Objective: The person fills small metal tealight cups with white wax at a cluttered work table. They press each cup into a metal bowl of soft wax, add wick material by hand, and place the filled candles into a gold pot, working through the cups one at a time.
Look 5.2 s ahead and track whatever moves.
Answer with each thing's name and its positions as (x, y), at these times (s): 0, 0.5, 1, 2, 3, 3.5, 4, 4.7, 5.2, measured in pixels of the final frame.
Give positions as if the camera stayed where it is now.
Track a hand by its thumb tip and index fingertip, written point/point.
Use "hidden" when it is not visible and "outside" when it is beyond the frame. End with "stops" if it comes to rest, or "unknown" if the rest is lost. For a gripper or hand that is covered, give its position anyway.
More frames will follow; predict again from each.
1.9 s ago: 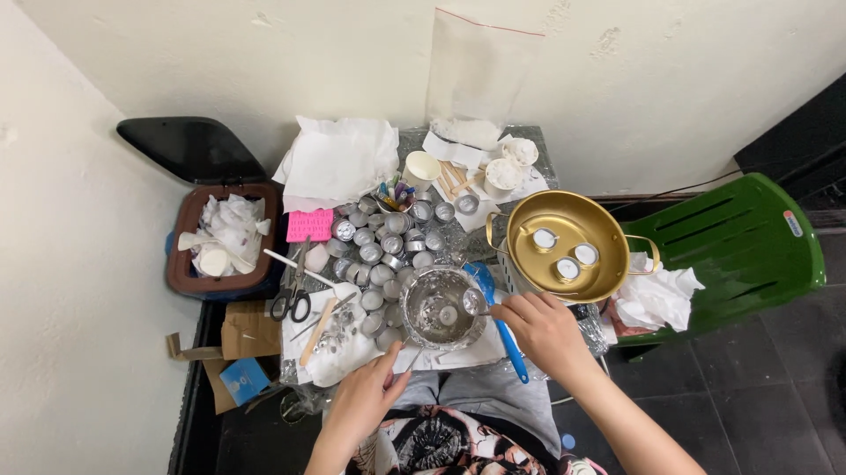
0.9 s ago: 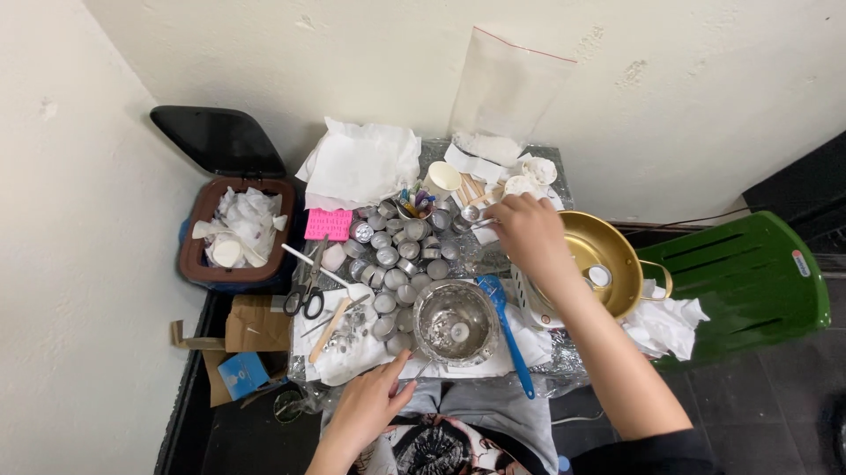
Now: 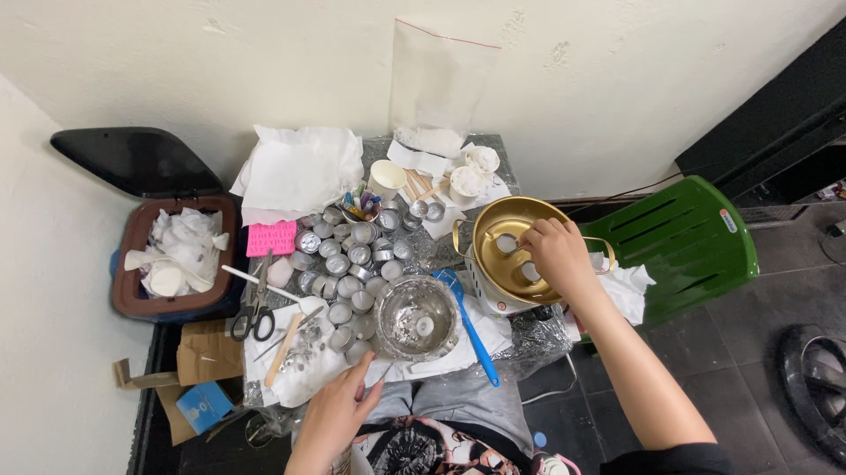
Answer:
metal tweezers: (521, 247) (521, 249) (537, 258) (469, 328) (445, 320) (429, 308) (438, 304) (451, 301) (449, 308)
small metal tealight cup: (506, 243) (506, 247) (518, 252) (454, 331) (429, 313) (413, 300) (421, 297) (432, 292) (432, 299)
left hand: (380, 387)/(369, 350) (377, 387)/(368, 352) (367, 384)/(354, 369) (356, 375)/(345, 348) (373, 381)/(361, 352) (384, 388)/(370, 356) stops
right hand: (523, 245)/(524, 244) (528, 249)/(527, 247) (549, 262)/(543, 254) (482, 339)/(470, 328) (460, 321)/(455, 314) (443, 312)/(437, 307) (453, 309)/(446, 310) (463, 306)/(456, 308) (461, 312)/(454, 317)

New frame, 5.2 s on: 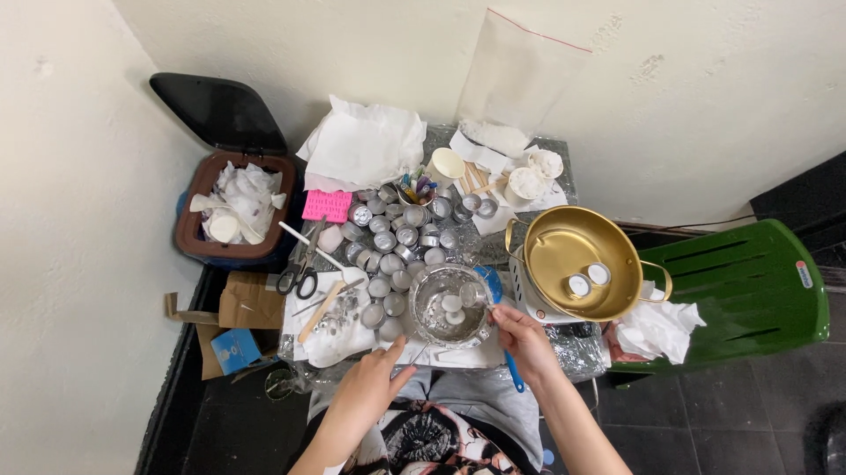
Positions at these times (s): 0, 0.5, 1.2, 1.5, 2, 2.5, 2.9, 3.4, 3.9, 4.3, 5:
metal tweezers: (486, 306) (503, 303) (482, 306) (484, 296) (502, 271) (521, 245) (596, 289) (592, 288) (592, 287) (600, 286) hidden
small metal tealight cup: (472, 294) (488, 289) (468, 297) (470, 286) (465, 244) (461, 212) stops
small metal tealight cup: (578, 285) (578, 285) (578, 285) (578, 285) (578, 285) (578, 285) (578, 285) (579, 281) (581, 278) (586, 276) (523, 313)
left hand: (412, 369)/(399, 336) (410, 368)/(398, 335) (411, 370)/(399, 336) (411, 371)/(399, 338) (412, 371)/(399, 338) (412, 372)/(402, 336) (411, 371)/(399, 337) (410, 371)/(398, 336) (410, 372)/(398, 336) (402, 362)/(397, 332) (396, 352)/(386, 325)
right hand: (498, 312)/(490, 316) (515, 311)/(505, 309) (493, 315)/(489, 307) (500, 307)/(489, 295) (464, 229)/(462, 225) (524, 250)/(524, 242) (604, 291)/(606, 288) (602, 289)/(601, 287) (603, 289)/(603, 286) (618, 294)/(608, 283) (501, 334)/(500, 330)

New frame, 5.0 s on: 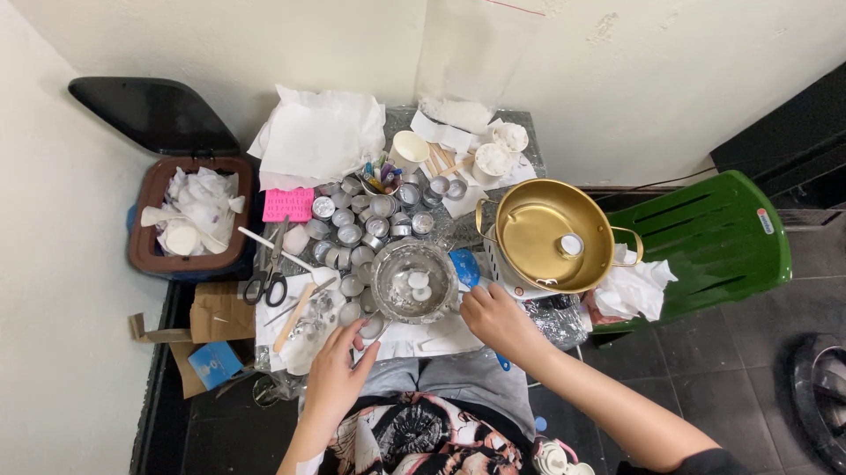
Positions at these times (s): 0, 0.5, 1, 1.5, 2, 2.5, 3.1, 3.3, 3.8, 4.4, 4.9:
metal tweezers: hidden hidden (461, 300) (445, 282) (451, 280) (457, 281) (434, 232) (460, 232) (530, 230) (587, 246) (582, 252)
small metal tealight cup: (501, 293) (462, 321) (444, 289) (428, 276) (432, 272) (440, 274) (419, 224) (417, 215) (421, 221) stops
left hand: (377, 346)/(364, 320) (380, 349)/(367, 322) (398, 357)/(382, 328) (400, 355)/(384, 329) (397, 357)/(382, 328) (396, 359)/(380, 330) (396, 356)/(382, 328) (394, 354)/(380, 327) (390, 356)/(377, 329) (388, 368)/(373, 340) (386, 367)/(371, 340)
right hand: (481, 315)/(480, 311) (490, 335)/(486, 330) (474, 302)/(472, 296) (460, 287)/(455, 286) (468, 283)/(462, 280) (473, 285)/(467, 281) (439, 236)/(439, 232) (432, 221)/(429, 216) (536, 234)/(538, 225) (590, 246)/(594, 240) (592, 247)/(593, 245)

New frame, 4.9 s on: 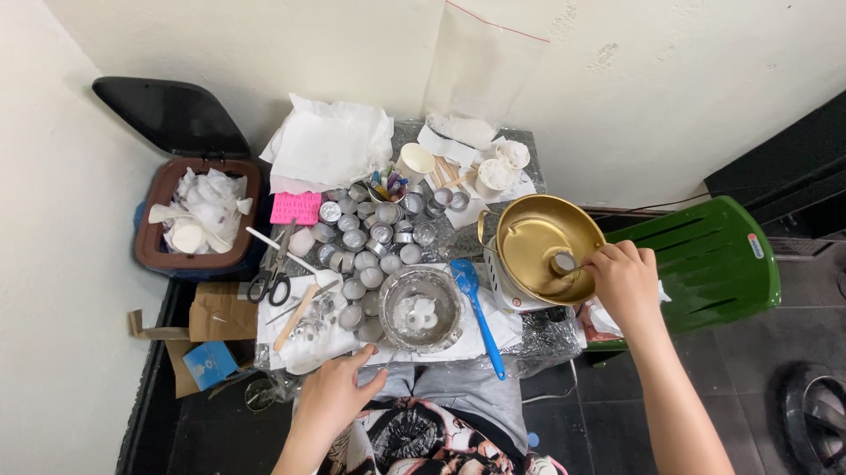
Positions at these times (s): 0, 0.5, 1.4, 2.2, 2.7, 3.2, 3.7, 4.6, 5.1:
metal tweezers: (579, 269) (575, 268) (479, 323) (444, 314) (449, 294) (465, 288) (462, 293) (470, 270) hidden
small metal tealight cup: (563, 263) (562, 260) (466, 323) (429, 305) (434, 282) (448, 276) (446, 281) (452, 258) (444, 215)
left hand: (385, 374)/(371, 347) (380, 375)/(367, 347) (367, 357)/(355, 326) (385, 359)/(371, 331) stops
right hand: (588, 265)/(590, 263) (586, 266)/(588, 263) (495, 338)/(483, 322) (456, 316)/(454, 310) (467, 297)/(460, 297) (477, 292)/(468, 301) (473, 298)/(468, 307) (487, 274)/(481, 269) (466, 211)/(465, 212)

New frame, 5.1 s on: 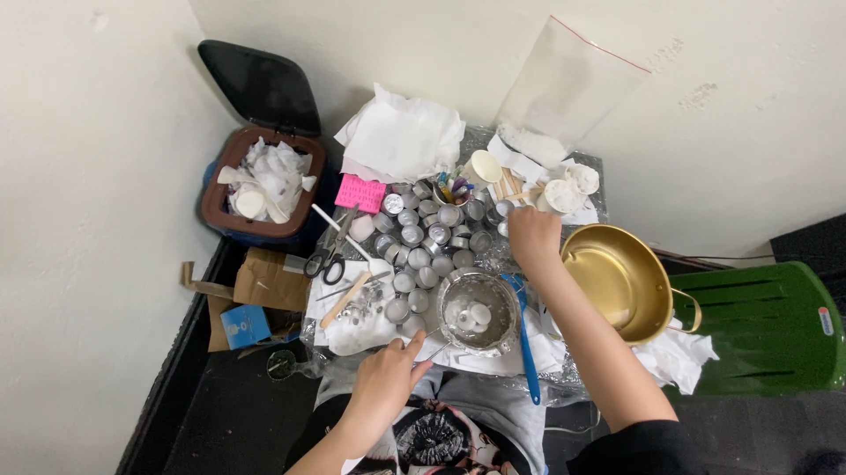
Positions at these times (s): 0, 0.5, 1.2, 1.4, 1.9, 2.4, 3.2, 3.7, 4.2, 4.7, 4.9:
metal tweezers: hidden hidden (520, 271) (529, 308) (503, 332) (503, 342) (500, 338) (498, 341) (502, 338) stops
left hand: (429, 363)/(419, 331) (427, 363)/(416, 329) (435, 372)/(418, 336) (433, 373)/(416, 342) (480, 351)/(475, 338) (502, 345)/(504, 337) (496, 344)/(499, 336) (496, 338)/(498, 331) (478, 311)/(481, 303) (471, 311)/(479, 304) (480, 312)/(489, 302)
right hand: (526, 230)/(524, 231) (516, 221)/(522, 227) (537, 278)/(536, 264) (545, 322)/(537, 312) (513, 347)/(513, 337) (508, 350)/(499, 348) (507, 357)/(495, 358) (502, 359)/(495, 362) (508, 355)/(499, 358) (517, 352)/(504, 353) (515, 352)/(502, 350)

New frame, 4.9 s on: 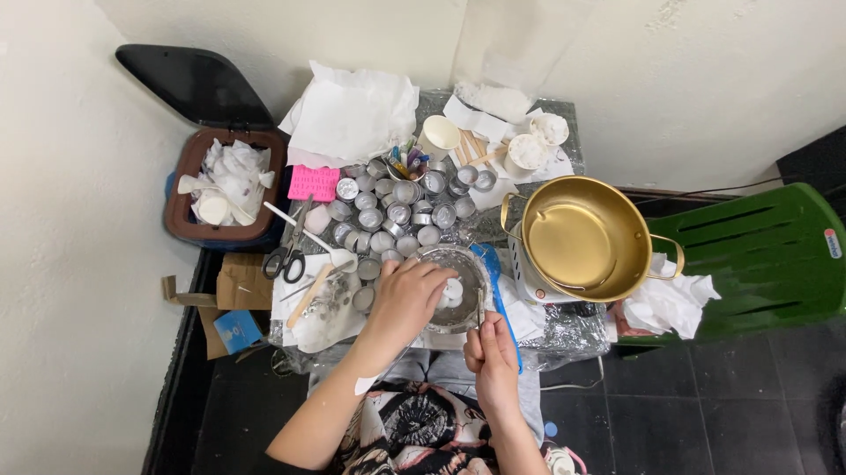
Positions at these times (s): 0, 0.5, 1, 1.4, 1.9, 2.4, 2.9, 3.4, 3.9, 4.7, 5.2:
metal tweezers: (480, 307) (478, 306) (478, 305) (481, 303) (469, 302) (466, 300) (459, 301) (454, 298) (482, 316) stops
left hand: (443, 287)/(452, 275) (449, 284)/(450, 280) (454, 287)/(440, 285) (456, 293)/(451, 286) (462, 304)/(460, 298) (460, 294)/(464, 291) (455, 290)/(462, 285) (426, 253)/(429, 245) (446, 300)/(438, 294) (459, 299)/(460, 296) (444, 295)/(442, 291)
right hand: (490, 321)/(477, 321) (487, 321)/(476, 320) (488, 320)/(475, 321) (482, 317)/(480, 319) (467, 310)/(472, 311) (464, 309)/(469, 309) (459, 310)/(464, 311) (455, 319)/(463, 321) (475, 315)/(488, 312) (470, 318)/(474, 313) (491, 310)/(471, 311)

